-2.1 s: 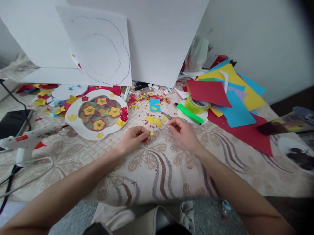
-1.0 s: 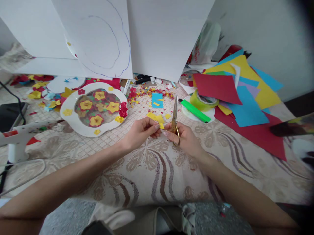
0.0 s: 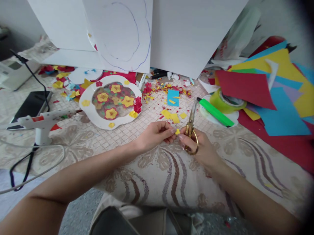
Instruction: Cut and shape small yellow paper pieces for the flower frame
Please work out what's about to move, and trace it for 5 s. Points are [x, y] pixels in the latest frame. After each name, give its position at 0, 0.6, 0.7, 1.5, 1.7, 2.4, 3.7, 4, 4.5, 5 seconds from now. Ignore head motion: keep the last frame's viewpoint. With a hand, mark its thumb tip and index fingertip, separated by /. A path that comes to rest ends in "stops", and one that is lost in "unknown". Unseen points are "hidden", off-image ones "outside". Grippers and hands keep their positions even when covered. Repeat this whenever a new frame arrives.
gold-handled scissors: [190, 127] [183, 139] [182, 138] [180, 138] [180, 138] [180, 138] [198, 121] stops
small yellow paper piece: [177, 132] [171, 119] [171, 119] [171, 120] [170, 120] [170, 120] hidden [177, 134] stops
left hand: [179, 129]/[174, 134] [171, 118]/[167, 122] [170, 118]/[167, 121] [171, 119]/[167, 123] [171, 119]/[167, 123] [170, 119]/[167, 123] [176, 137]/[176, 141] [178, 135]/[177, 138] [177, 137]/[176, 138] [176, 137]/[173, 135]
right hand: [179, 134]/[179, 137] [185, 142]/[178, 149] [183, 143]/[179, 151] [178, 142]/[179, 152] [179, 142]/[179, 152] [179, 142]/[179, 153] [178, 136]/[176, 139] [180, 134]/[182, 140] [179, 134]/[178, 139] [181, 137]/[177, 131]

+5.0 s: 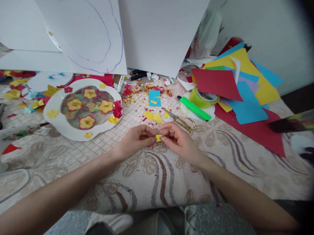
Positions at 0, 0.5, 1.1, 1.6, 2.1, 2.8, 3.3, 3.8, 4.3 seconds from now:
left hand: [159, 140]/[156, 137] [157, 141]/[158, 137] [158, 139]/[157, 139] [159, 140]/[157, 139] [158, 138]/[157, 138] [158, 137]/[157, 138] [158, 137]/[156, 135] [156, 137]/[156, 138] [157, 137]/[152, 132]
right hand: [163, 138]/[159, 133] [165, 138]/[161, 137] [163, 140]/[162, 137] stops

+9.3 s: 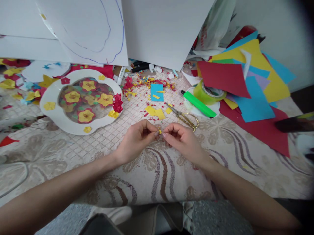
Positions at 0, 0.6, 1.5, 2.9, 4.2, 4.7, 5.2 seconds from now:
left hand: [158, 133]/[156, 133] [162, 134]/[162, 133] [160, 133]/[161, 136] [160, 131]/[159, 138] [161, 132]/[160, 137] [162, 132]/[160, 139] [163, 136]/[160, 140]

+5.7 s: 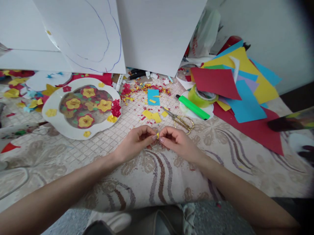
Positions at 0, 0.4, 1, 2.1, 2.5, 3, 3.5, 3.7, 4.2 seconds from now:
gold-handled scissors: [177, 119] [177, 118] [180, 112] [166, 135] [165, 138] stops
small yellow paper piece: [158, 135] [155, 131] [154, 130] [150, 125] [151, 129] stops
left hand: [158, 137]/[157, 139] [157, 133]/[154, 135] [155, 131]/[152, 134] [152, 127]/[149, 131] stops
right hand: [160, 139]/[161, 142] [178, 123]/[181, 120] [182, 116]/[184, 118] [171, 143]/[166, 147] [167, 148]/[170, 151] [166, 147]/[169, 151] [167, 147]/[170, 151] [167, 146]/[171, 151] [170, 147]/[171, 151]

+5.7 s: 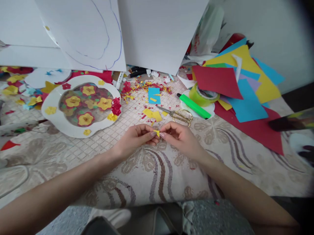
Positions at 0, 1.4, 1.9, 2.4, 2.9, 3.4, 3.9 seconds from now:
left hand: [158, 134]/[156, 135] [158, 137]/[158, 139] [157, 135]/[156, 137] [159, 138]/[159, 141] stops

